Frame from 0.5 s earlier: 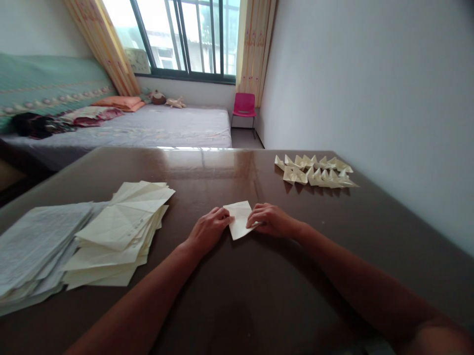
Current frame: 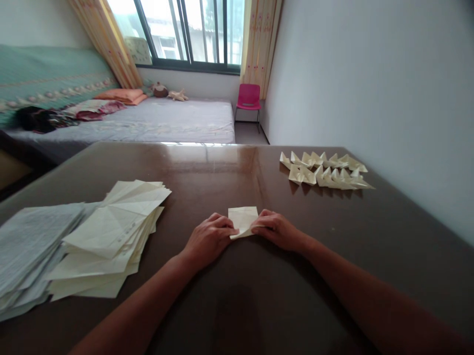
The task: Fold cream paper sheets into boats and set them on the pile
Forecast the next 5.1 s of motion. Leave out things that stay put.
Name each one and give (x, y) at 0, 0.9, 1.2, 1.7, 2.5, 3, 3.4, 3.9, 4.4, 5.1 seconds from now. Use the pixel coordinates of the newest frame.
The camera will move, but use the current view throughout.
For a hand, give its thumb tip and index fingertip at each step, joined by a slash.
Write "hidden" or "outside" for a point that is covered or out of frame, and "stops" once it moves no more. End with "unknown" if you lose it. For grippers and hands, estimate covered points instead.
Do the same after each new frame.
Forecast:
cream paper sheet: (243, 221) (241, 218) (240, 216) (244, 215) (243, 210) (242, 215) (241, 216) (238, 214) stops
left hand: (234, 236)/(239, 237) (233, 225)/(235, 222) (232, 232)/(244, 225) (232, 235)/(246, 230) (231, 228)/(235, 222) (225, 217)/(225, 204) (232, 231)/(237, 228) (228, 231)/(237, 229) (226, 231)/(233, 226) (228, 234)/(236, 225)
right hand: (254, 232)/(254, 237) (248, 211)/(255, 214) (248, 209)/(252, 210) (242, 257)/(243, 225) (254, 216)/(253, 222) (252, 205)/(251, 192) (246, 211)/(247, 197) (245, 238)/(241, 236) (246, 224)/(245, 213) (246, 223)/(246, 218)

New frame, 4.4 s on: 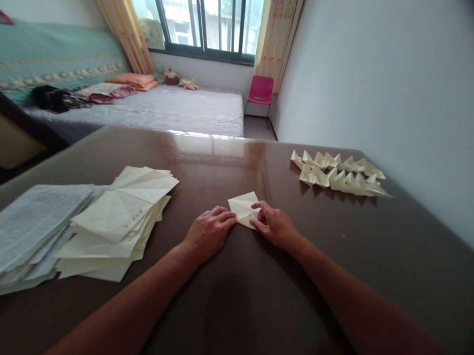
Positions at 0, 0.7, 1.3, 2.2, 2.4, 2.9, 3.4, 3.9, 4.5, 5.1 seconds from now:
cream paper sheet: (244, 209) (245, 209) (247, 208) (240, 210) (250, 220) (249, 216) stops
left hand: (232, 226)/(239, 222) (234, 229)/(242, 221) (236, 232)/(247, 222) (226, 220)/(236, 214) (242, 237)/(249, 235) (247, 235)/(244, 238) (242, 228)/(247, 211) (245, 231)/(252, 215) (245, 245)/(259, 225) (240, 239)/(254, 230)
right hand: (252, 221)/(252, 210) (253, 220)/(253, 214) (259, 235)/(251, 229) (259, 209)/(256, 211) (258, 207)/(253, 210) (264, 234)/(255, 227) (251, 225)/(257, 225) (252, 225)/(257, 225) (260, 228)/(257, 231) (263, 219)/(264, 223)

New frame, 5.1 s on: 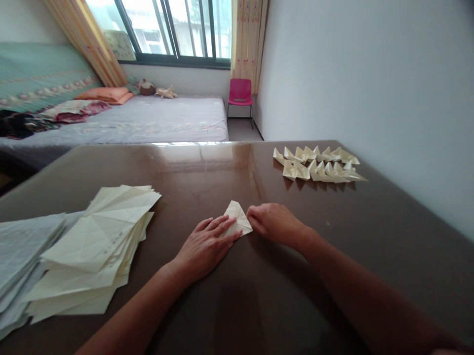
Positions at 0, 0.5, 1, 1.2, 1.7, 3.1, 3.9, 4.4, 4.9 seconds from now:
cream paper sheet: (237, 220) (231, 218) (247, 239) (247, 238) (232, 222) (233, 225) (236, 223) (238, 224) (234, 223)
left hand: (230, 245)/(243, 234) (230, 239)/(239, 230) (232, 244)/(238, 225) (237, 253)/(245, 232) (230, 235)/(228, 212) (220, 224)/(225, 217) (231, 239)/(239, 228) (225, 236)/(230, 232) (219, 235)/(216, 237)
right hand: (250, 221)/(252, 224) (240, 222)/(239, 216) (244, 220)/(240, 221) (239, 219)/(241, 216) (243, 240)/(233, 212) (244, 219)/(246, 220) (243, 219)/(243, 218) (258, 231)/(252, 221) (243, 219)/(249, 215)

